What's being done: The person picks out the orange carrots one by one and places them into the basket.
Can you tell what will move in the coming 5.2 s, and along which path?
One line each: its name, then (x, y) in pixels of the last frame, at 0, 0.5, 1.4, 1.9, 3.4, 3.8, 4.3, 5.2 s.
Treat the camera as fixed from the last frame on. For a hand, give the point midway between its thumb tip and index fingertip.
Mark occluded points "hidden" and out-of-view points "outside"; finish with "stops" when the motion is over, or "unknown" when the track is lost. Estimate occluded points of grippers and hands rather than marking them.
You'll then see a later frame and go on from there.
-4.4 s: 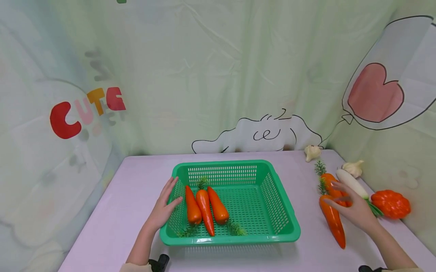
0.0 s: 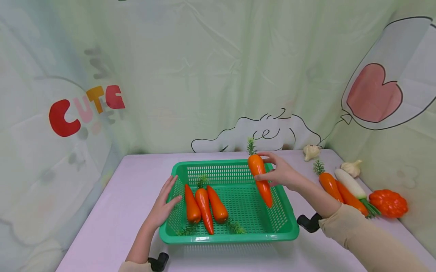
orange toy carrot: (260, 178) (246, 181) (231, 193) (226, 201) (227, 204) stops
right hand: (266, 165) (251, 169) (236, 184) (230, 191) (235, 180) (250, 171) (279, 163) (331, 163)

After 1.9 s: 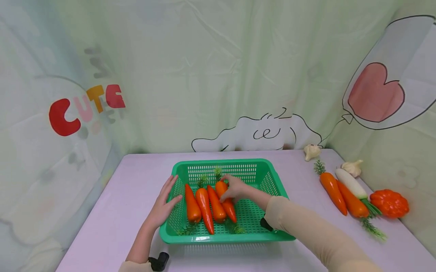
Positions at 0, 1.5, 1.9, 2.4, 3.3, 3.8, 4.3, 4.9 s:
right hand: (230, 191) (235, 180) (250, 170) (280, 163) (332, 163) (345, 168) (344, 171) (341, 175)

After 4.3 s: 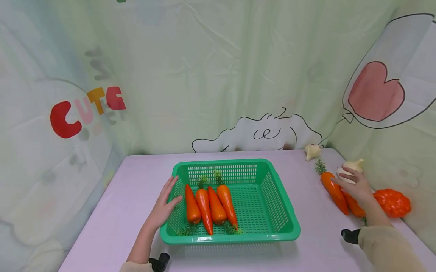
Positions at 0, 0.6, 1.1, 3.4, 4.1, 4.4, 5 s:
orange toy carrot: (334, 191) (334, 191) (327, 190) (291, 177) (263, 187) (253, 193) (243, 201)
right hand: (345, 171) (342, 175) (334, 180) (301, 163) (273, 175) (263, 180) (252, 189)

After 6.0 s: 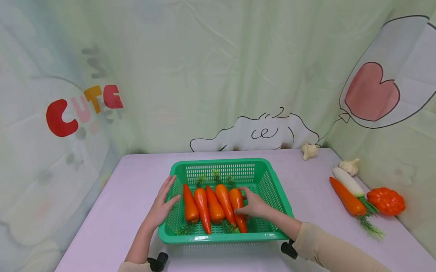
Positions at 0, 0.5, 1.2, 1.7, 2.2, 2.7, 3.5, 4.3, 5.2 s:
right hand: (246, 200) (247, 197) (255, 188) (271, 181) (297, 172) (329, 171) (358, 180) (358, 189) (349, 194)

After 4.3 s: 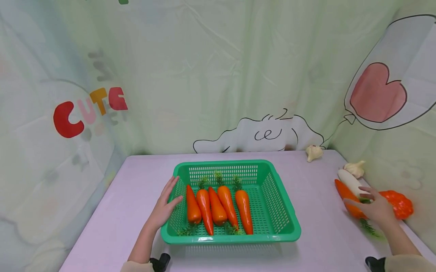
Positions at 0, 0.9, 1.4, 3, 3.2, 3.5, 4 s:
orange toy carrot: (351, 200) (346, 201) (344, 194) (273, 177) (265, 179) (256, 185) (252, 193)
right hand: (364, 192) (355, 197) (353, 191) (282, 176) (275, 179) (266, 184) (261, 191)

